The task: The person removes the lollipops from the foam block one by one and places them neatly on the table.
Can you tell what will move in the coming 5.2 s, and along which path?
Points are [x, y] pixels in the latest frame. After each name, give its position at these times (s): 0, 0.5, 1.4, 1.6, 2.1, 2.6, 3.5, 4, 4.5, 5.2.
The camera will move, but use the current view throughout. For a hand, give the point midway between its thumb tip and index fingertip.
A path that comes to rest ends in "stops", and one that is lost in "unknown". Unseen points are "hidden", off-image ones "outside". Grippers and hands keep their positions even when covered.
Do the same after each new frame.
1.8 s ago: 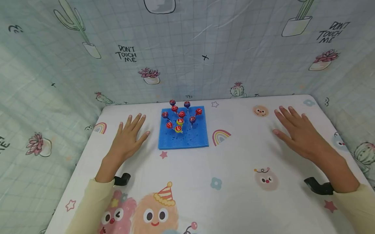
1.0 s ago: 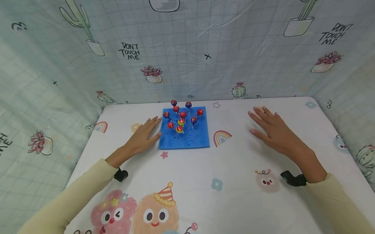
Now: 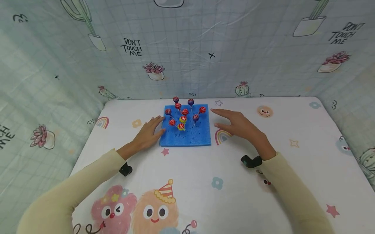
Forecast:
red lollipop: [203, 110] [203, 110] [202, 109] [202, 109] [205, 105] [213, 106] [225, 110] [224, 111] [223, 112] [220, 113]
right hand: [213, 118] [204, 113] [199, 111] [199, 110] [202, 106] [212, 106] [225, 110] [223, 111] [222, 111] [219, 112]

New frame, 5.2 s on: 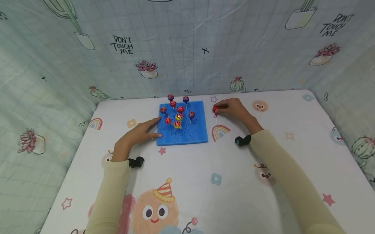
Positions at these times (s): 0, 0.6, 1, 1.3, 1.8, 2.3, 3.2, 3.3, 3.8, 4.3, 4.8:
purple lollipop: [192, 115] [192, 115] [192, 115] [192, 115] [192, 115] [192, 115] [191, 114] [190, 114] [194, 109] [196, 108] [202, 108]
right hand: [215, 109] [209, 108] [199, 112] [196, 114] [191, 116] [190, 116] [189, 115] [189, 115] [192, 110] [196, 109] [201, 108]

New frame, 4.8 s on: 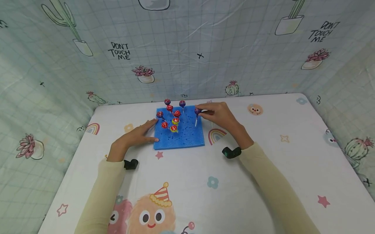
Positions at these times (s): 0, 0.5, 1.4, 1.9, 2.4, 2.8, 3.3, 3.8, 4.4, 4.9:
purple lollipop: [197, 111] [203, 111] [215, 110] [220, 109] [222, 109] [221, 109] [221, 111] [220, 112] stops
right hand: [197, 111] [202, 111] [215, 110] [219, 110] [222, 110] [221, 111] [222, 112] [220, 113] stops

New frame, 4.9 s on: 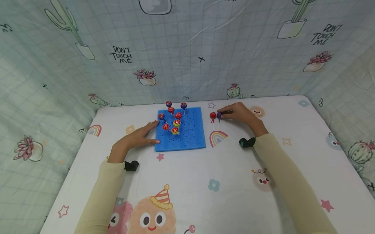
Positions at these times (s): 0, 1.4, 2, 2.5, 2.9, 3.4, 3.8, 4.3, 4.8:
yellow lollipop: [177, 123] [177, 123] [177, 123] [177, 123] [177, 123] [177, 122] [177, 122] [180, 118] [190, 115]
right hand: [219, 115] [201, 116] [187, 123] [179, 125] [176, 125] [176, 124] [176, 124] [180, 118] [189, 116]

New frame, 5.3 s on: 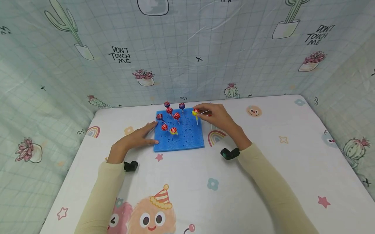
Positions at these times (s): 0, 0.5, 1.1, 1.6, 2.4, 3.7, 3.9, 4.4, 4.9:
yellow lollipop: [196, 112] [199, 110] [202, 107] [206, 104] [227, 109] [229, 113] [229, 113] [227, 113] [225, 114]
right hand: [194, 113] [198, 110] [200, 107] [205, 106] [227, 110] [229, 113] [229, 113] [227, 113] [225, 114]

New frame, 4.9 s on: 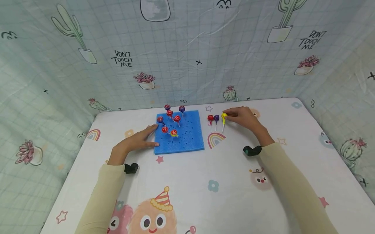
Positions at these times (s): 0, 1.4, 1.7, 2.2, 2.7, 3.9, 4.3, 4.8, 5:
right hand: [224, 116] [222, 117] [223, 117] [222, 116] [213, 114] [176, 128] [171, 131] stops

